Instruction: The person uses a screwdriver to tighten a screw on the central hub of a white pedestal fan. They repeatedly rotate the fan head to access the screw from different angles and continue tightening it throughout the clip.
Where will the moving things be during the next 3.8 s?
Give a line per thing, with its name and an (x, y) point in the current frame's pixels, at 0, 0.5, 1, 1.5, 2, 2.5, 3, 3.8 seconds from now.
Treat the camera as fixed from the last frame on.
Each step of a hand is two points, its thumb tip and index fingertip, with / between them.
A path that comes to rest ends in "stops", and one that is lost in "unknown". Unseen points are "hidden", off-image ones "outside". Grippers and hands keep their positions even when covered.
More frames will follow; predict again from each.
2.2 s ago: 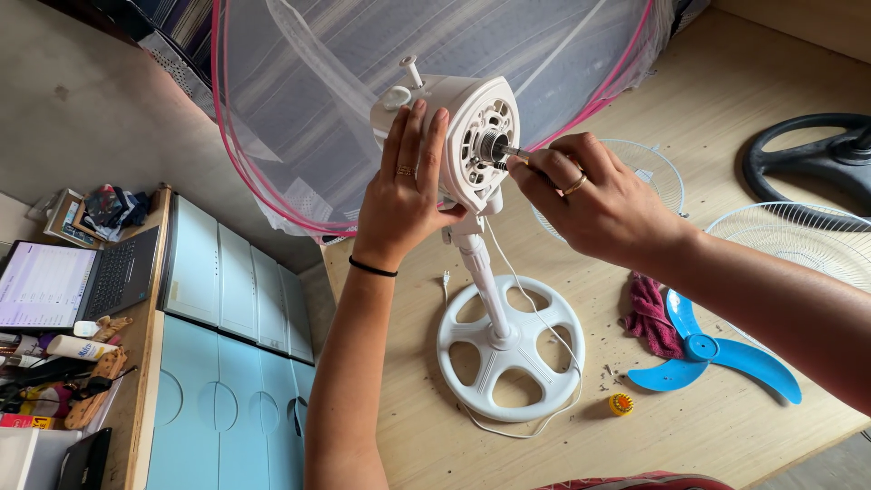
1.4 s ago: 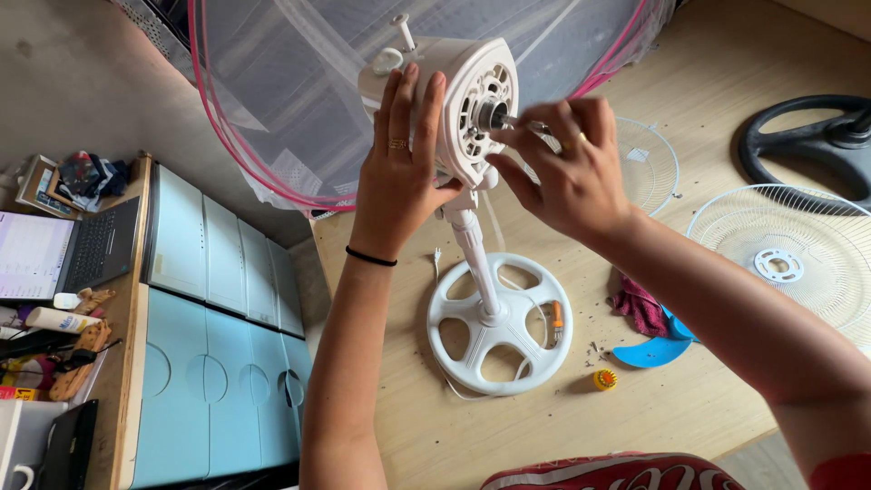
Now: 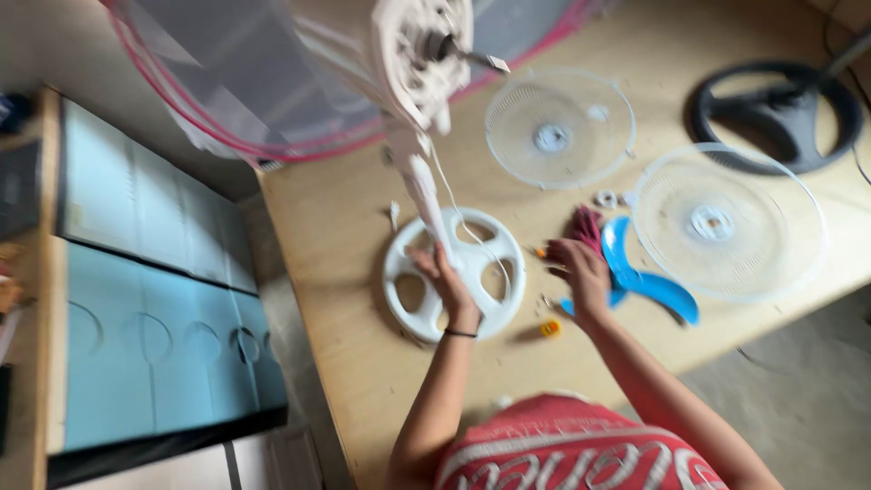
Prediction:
orange and black screwdriver: (543, 253) (543, 253) (543, 253) (543, 253) (558, 246) (573, 281) (575, 307) (571, 253)
white pedestal fan: (415, 170) (415, 170) (415, 170) (415, 170) (415, 170) (415, 170) (415, 170) (438, 193)
left hand: (439, 240)/(405, 240) (543, 312)/(537, 326) (542, 301)/(538, 285) (528, 278)/(526, 275) (538, 279)/(537, 275) (558, 312)/(553, 292) (553, 332)/(544, 300) (356, 78)/(371, 98)
right hand: (569, 244)/(554, 242) (573, 365)/(578, 363) (575, 303)/(572, 294) (547, 263)/(538, 242) (554, 252)/(558, 245) (557, 293)/(557, 296) (554, 320)/(549, 322) (552, 271)/(548, 269)

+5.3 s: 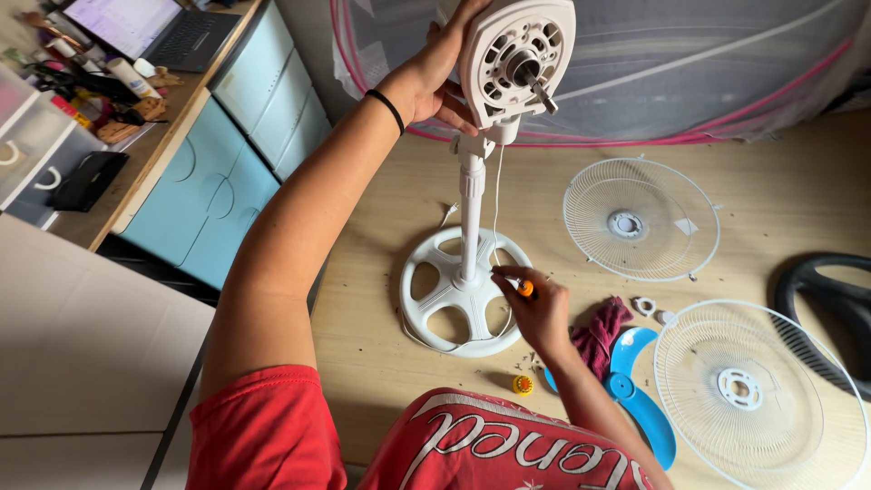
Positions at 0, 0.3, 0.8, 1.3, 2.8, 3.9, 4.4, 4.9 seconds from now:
orange and black screwdriver: (524, 287) (586, 253) (575, 237) (543, 219) (544, 222) (546, 126) (543, 121) (543, 109)
white pedestal fan: (474, 163) (480, 162) (484, 147) (484, 147) (484, 147) (500, 162) (496, 161) (492, 156)
small metal screw: hidden hidden hidden (511, 172) (515, 185) (528, 93) (530, 94) hidden
left hand: outside/(450, 25) (435, 24)/(436, 38) (511, 210)/(528, 212) (497, 170)/(510, 168) (507, 177)/(516, 177) (516, 146)/(516, 16) stops
right hand: (498, 279)/(501, 269) (539, 238)/(543, 234) (528, 219)/(536, 214) (540, 230)/(543, 204) (538, 226)/(545, 201) (545, 140)/(554, 132) (543, 138)/(550, 130) (557, 130)/(545, 108)

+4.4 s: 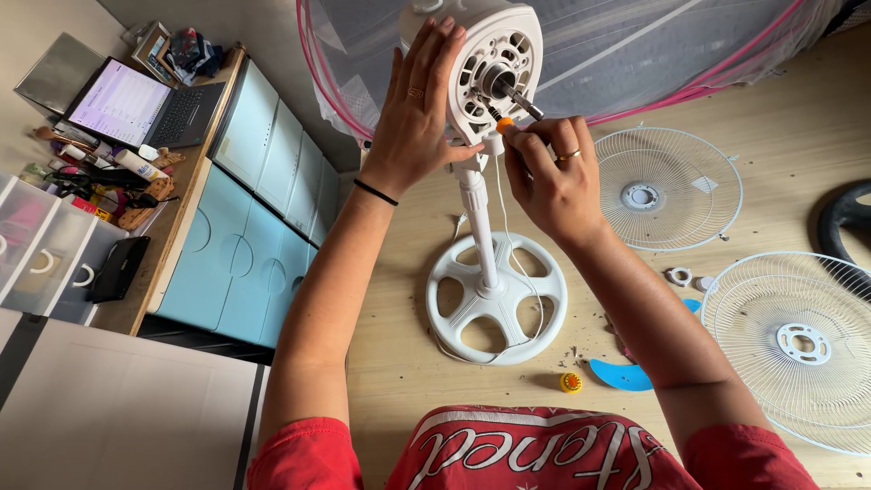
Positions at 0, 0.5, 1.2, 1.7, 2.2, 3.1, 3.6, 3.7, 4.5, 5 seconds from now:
orange and black screwdriver: (506, 127) (501, 116) (500, 110) (504, 106) (502, 106) (505, 93) (505, 99) (504, 103) stops
right hand: (510, 143)/(513, 135) (521, 133)/(502, 116) (523, 136)/(502, 109) (505, 133)/(507, 100) (521, 127)/(503, 99) (515, 108)/(516, 91) (521, 130)/(508, 106) (518, 133)/(504, 110) (514, 120)/(501, 106) (509, 116)/(502, 104)

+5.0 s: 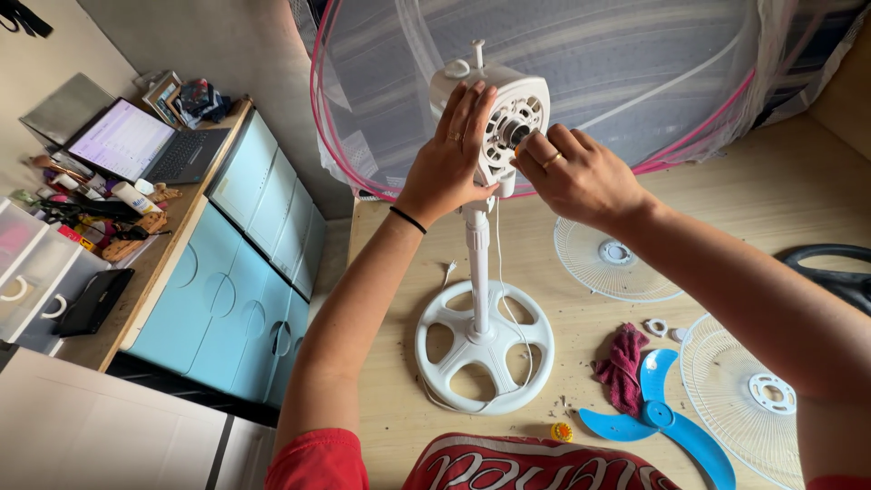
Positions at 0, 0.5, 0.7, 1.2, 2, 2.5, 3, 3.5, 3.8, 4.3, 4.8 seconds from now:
orange and black screwdriver: (519, 152) (520, 152) (518, 157) (518, 155) (522, 159) (519, 163) (527, 152) (536, 146) (529, 158) stops
left hand: (501, 185)/(490, 91) (500, 188)/(489, 94) (500, 187)/(489, 95) (517, 170)/(504, 135) (508, 158)/(491, 135) (517, 166)/(498, 124) (520, 161)/(508, 135) (502, 195)/(496, 92) (498, 196)/(499, 88) (487, 194)/(499, 89) (495, 192)/(494, 88)
right hand: (528, 163)/(522, 153) (512, 164)/(534, 157) (528, 167)/(524, 160) (519, 160)/(530, 155) (562, 179)/(539, 159) (525, 193)/(523, 157) (535, 179)/(549, 150) (548, 166)/(557, 128) (552, 176)/(551, 161) (542, 172)/(544, 161) (551, 172)/(542, 155)

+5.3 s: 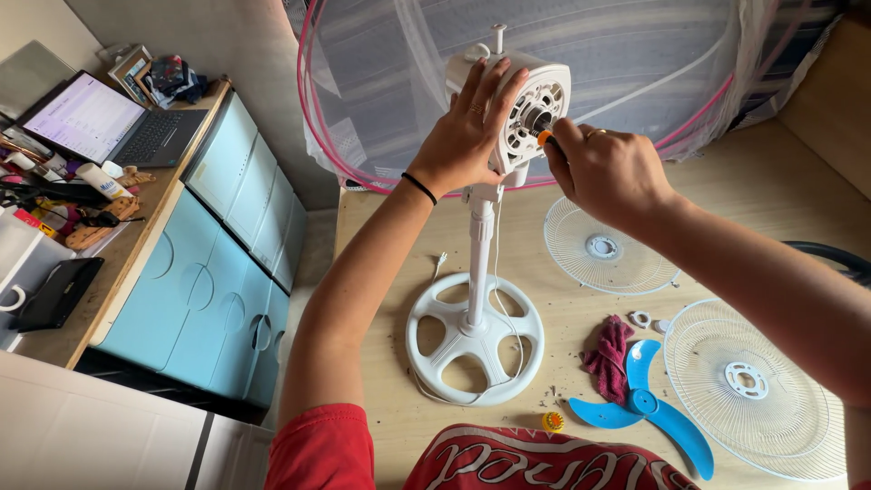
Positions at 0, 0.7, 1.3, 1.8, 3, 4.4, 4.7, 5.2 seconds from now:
left hand: (504, 181)/(521, 74) (505, 183)/(520, 77) (504, 182)/(521, 75) (504, 181)/(519, 76) (509, 179)/(526, 73) (499, 179)/(504, 74) stops
right hand: (548, 146)/(568, 148) (560, 161)/(566, 159) (567, 149)/(560, 140) (542, 142)/(563, 139) (545, 167)/(568, 145) (561, 160)/(558, 142) (570, 162)/(570, 152) (542, 143)/(561, 155)

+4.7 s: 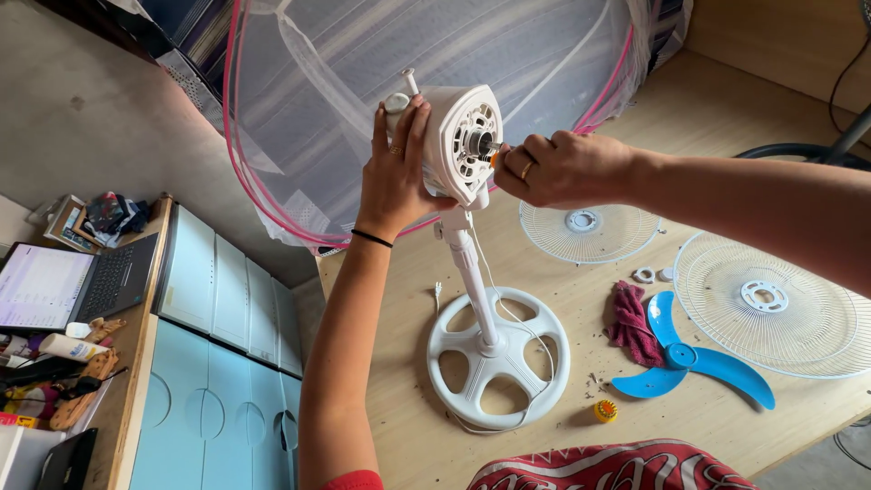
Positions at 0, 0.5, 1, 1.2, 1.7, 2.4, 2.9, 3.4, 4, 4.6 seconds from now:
orange and black screwdriver: (495, 161) (493, 154) (488, 159) (488, 155) (489, 149) (501, 151) (529, 99) (530, 145) (527, 136) (531, 137)
white pedestal fan: (457, 229) (459, 227) (456, 224) (455, 221) (454, 222) (456, 222) (468, 220) (473, 206) (475, 196) (485, 183)
left hand: (457, 203)/(424, 104) (456, 201)/(421, 101) (457, 199)/(416, 101) (456, 200)/(418, 99) (456, 201)/(418, 99) (461, 220)/(421, 102) (395, 183)/(380, 176) (399, 191)/(412, 163) (406, 166)/(409, 152) (470, 138)/(390, 101)
right hand: (521, 164)/(516, 155) (487, 157)/(509, 160) (517, 159)/(503, 137) (518, 158)/(506, 137) (486, 163)/(510, 158) (508, 166)/(506, 145) (546, 78)/(525, 110) (469, 193)/(539, 115) (469, 170)/(520, 104) (470, 169)/(521, 104)

